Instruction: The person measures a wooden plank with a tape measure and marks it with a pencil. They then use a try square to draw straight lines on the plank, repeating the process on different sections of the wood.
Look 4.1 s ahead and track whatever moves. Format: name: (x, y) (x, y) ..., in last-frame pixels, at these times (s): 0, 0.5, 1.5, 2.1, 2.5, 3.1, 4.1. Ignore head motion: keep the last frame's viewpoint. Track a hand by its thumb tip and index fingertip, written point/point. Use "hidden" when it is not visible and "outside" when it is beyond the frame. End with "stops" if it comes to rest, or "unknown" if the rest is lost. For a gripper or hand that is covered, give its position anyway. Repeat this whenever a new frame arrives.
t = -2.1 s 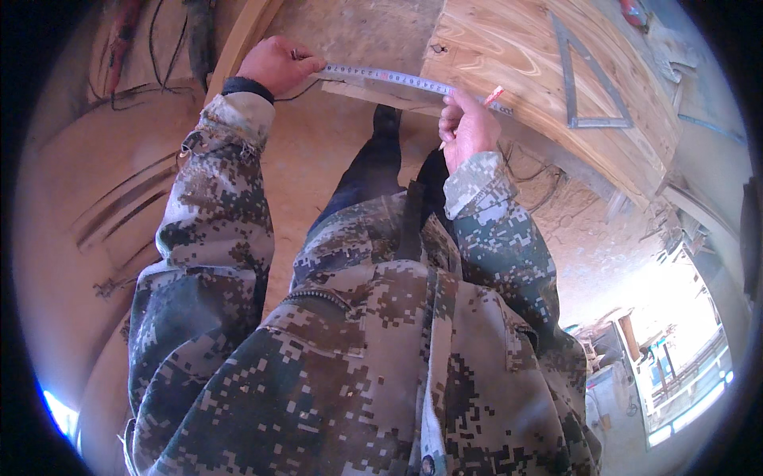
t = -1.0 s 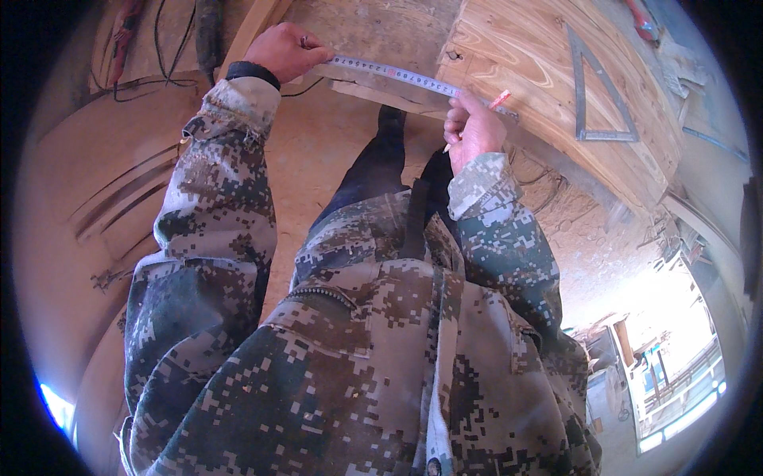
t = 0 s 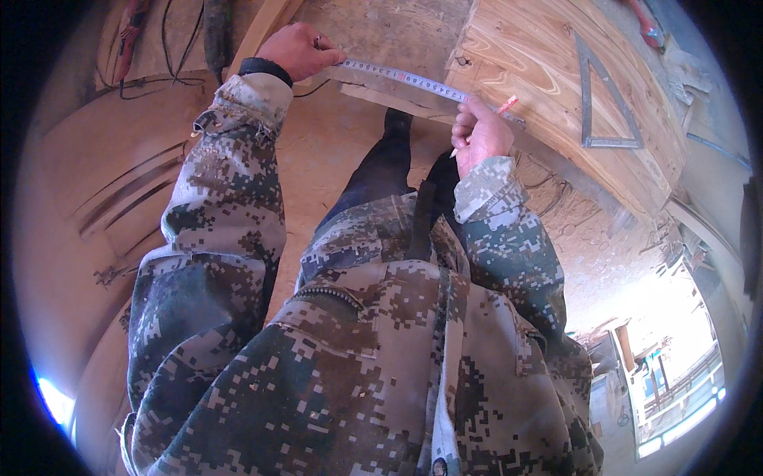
yellow tape measure: (401, 76) (403, 77) (405, 77) (425, 83) (448, 94) (450, 95) (438, 72)
red pencil: (502, 109) (503, 110) (503, 110) (504, 109) (506, 110) (505, 111) (460, 80)
left hand: (341, 57)/(331, 55) (344, 60)/(335, 58) (348, 61)/(336, 59) (379, 67)/(362, 65) (439, 81)/(413, 74) (441, 80)/(417, 79) (404, 76)/(397, 55)
right hand: (473, 95)/(467, 106) (471, 96)/(467, 106) (472, 95)/(466, 106) (472, 95)/(466, 105) (475, 96)/(467, 103) (474, 98)/(469, 105) (454, 83)/(468, 88)

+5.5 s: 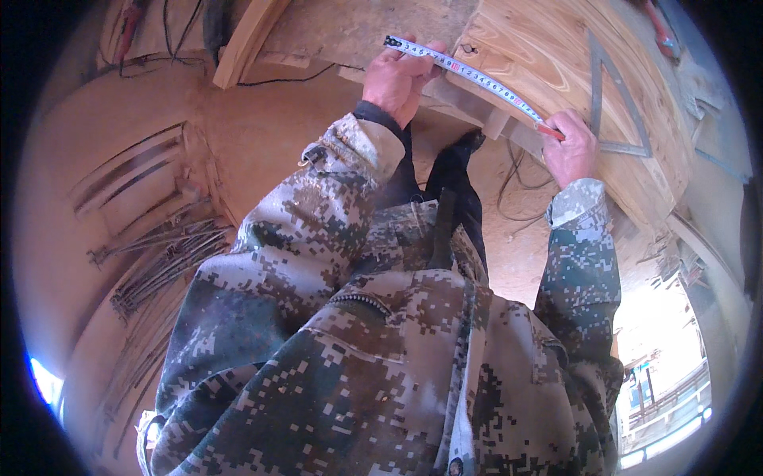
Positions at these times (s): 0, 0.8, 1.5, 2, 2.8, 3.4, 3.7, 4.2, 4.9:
yellow tape measure: (483, 81) (479, 79) (478, 76) (482, 77) (489, 79) (485, 78) (526, 70) (497, 71) (487, 72)
red pencil: (551, 132) (549, 118) (552, 104) (556, 102) (562, 103) (562, 107) (574, 112) (565, 117) (555, 111)
left hand: (425, 57)/(413, 40) (417, 50)/(408, 38) (412, 47)/(404, 34) (417, 50)/(408, 35) (423, 49)/(414, 35) (421, 50)/(412, 37) (448, 77)/(431, 43) (445, 110)/(434, 70) (424, 40)/(432, 44)
right hand: (546, 126)/(553, 128) (537, 115)/(549, 121) (532, 112)/(542, 117) (535, 113)/(545, 119) (540, 113)/(549, 120) (539, 115)/(547, 122) (541, 117)/(547, 124) (536, 121)/(544, 126) (540, 114)/(551, 114)

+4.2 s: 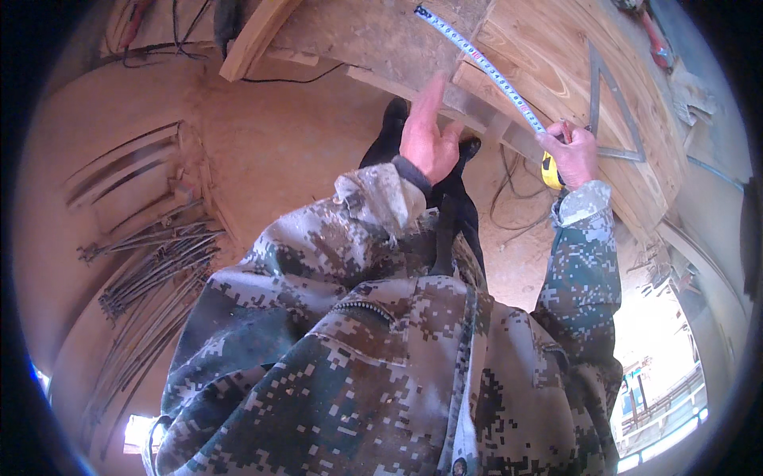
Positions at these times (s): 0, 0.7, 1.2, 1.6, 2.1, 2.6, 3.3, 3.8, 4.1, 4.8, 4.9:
yellow tape measure: (503, 86) (494, 86) (494, 81) (494, 80) (496, 81) (495, 83) (501, 90) (503, 92) (493, 95) (475, 159) (477, 152)
red pencil: (566, 132) (557, 126) (562, 115) (563, 108) (565, 107) (565, 108) (566, 113) (567, 115) (556, 123) (522, 181) (536, 185)
left hand: (454, 122)/(446, 83) (436, 52)/(443, 56) (435, 49)/(443, 57) (436, 50)/(444, 56) (439, 51)/(444, 57) (440, 53)/(447, 59) (445, 59)/(448, 65) (444, 60)/(449, 66) (438, 63)/(443, 69) (449, 161)/(439, 153) (444, 147)/(432, 139)
right hand: (539, 135)/(546, 140) (543, 129)/(553, 128) (542, 119)/(549, 121) (543, 118)/(553, 123) (544, 121)/(553, 126) (545, 121)/(555, 128) (546, 126)/(557, 134) (546, 128)/(557, 135) (538, 132)/(549, 139) (509, 161)/(498, 157) (527, 163)/(521, 164)

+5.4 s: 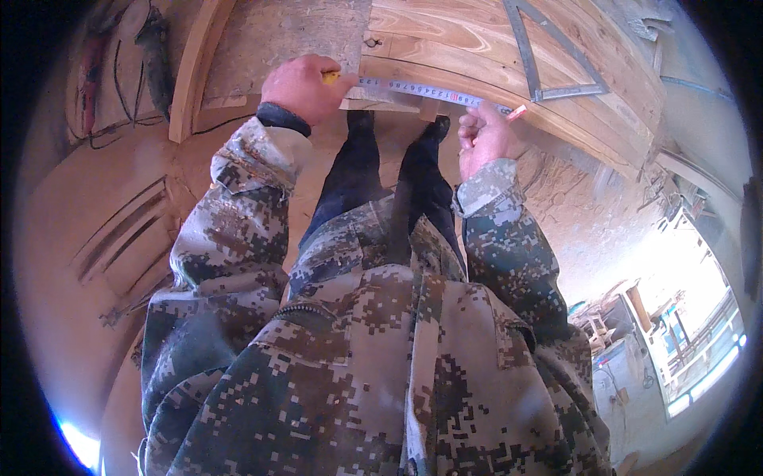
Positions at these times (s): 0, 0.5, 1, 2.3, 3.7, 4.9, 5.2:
yellow tape measure: (411, 88) (408, 89) (410, 89) (394, 86) (232, 70) stops
red pencil: (510, 117) (505, 112) (506, 115) (502, 110) (531, 81) (447, 18) (422, 31)
metal triangular try square: (548, 57) (548, 57) (548, 57) (548, 57) (506, 42) (409, 68) (410, 67)
left hand: (349, 80)/(334, 72) (353, 77)/(335, 75) (355, 78)/(338, 77) (347, 76)/(330, 76) (440, 134)/(441, 132) (420, 92)/(415, 94) (428, 90)/(420, 95)
right hand: (484, 103)/(474, 111) (473, 99)/(471, 110) (474, 99)/(473, 109) (467, 95)/(465, 106) (537, 90)/(531, 75) (417, 2)/(415, 21) (395, 41)/(401, 34)

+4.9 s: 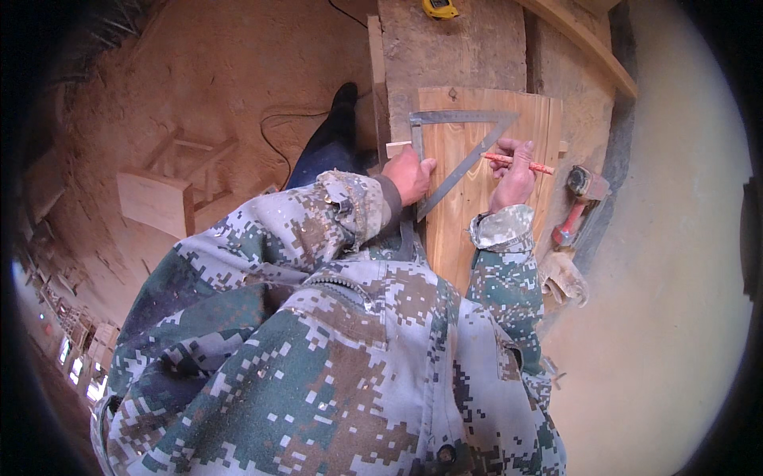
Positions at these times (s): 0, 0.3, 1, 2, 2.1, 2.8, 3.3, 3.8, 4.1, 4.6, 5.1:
yellow tape measure: (439, 7) (439, 7) (439, 7) (439, 7) (439, 7) (439, 7) (439, 7) (439, 7) (439, 7) (439, 7) (355, 6)
red pencil: (517, 162) (508, 149) (500, 119) (494, 119) (499, 119) (479, 131) (491, 136) (454, 133) (521, 212) (556, 249) (476, 254)
metal triangular try square: (451, 145) (453, 146) (457, 144) (465, 149) (464, 149) (459, 165) (458, 169) (464, 164) (448, 188) (513, 152) (524, 151)
left hand: (426, 160)/(415, 157) (434, 165)/(416, 161) (436, 161)/(420, 157) (446, 168)/(426, 162) (447, 169)/(426, 162) (443, 187)/(421, 180) (440, 189)/(418, 184) (440, 189)/(424, 182) (428, 206)/(416, 211) (486, 170)/(482, 169) (337, 22)/outside
right hand: (527, 142)/(503, 142) (497, 132)/(498, 135) (493, 106)/(493, 108) (481, 109)/(483, 110) (479, 108)/(482, 109) (465, 124)/(467, 123) (471, 127)/(473, 128) (439, 124)/(441, 123) (519, 201)/(519, 200) (557, 238)/(556, 239) (483, 249)/(477, 246)

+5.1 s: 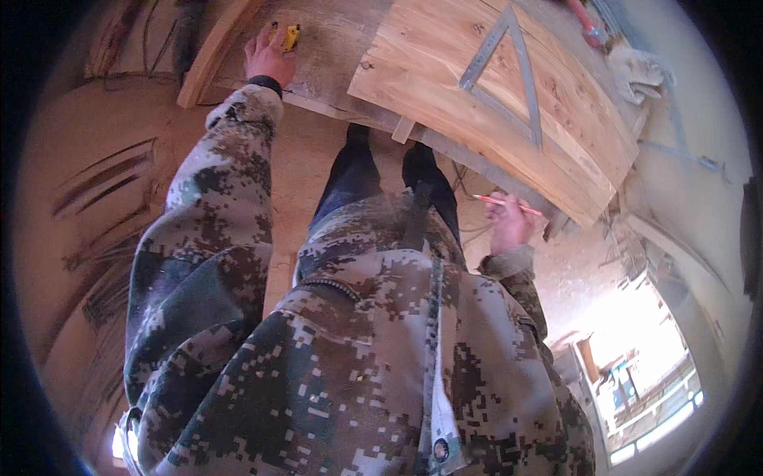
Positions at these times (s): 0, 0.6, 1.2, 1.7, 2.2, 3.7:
yellow tape measure: (290, 38) (335, 73) (491, 148) (497, 136) (494, 136) (501, 134)
red pencil: (508, 205) (456, 182) (489, 185) (502, 179) stops
left hand: (288, 55)/(283, 27) (326, 73)/(328, 66) (379, 125)/(369, 120) (358, 81)/(348, 78) (374, 90)/(357, 87) (376, 97)/(360, 88)
right hand: (512, 198)/(506, 196) (446, 174)/(437, 173) (492, 161)/(491, 166) (509, 156)/(506, 159) stops

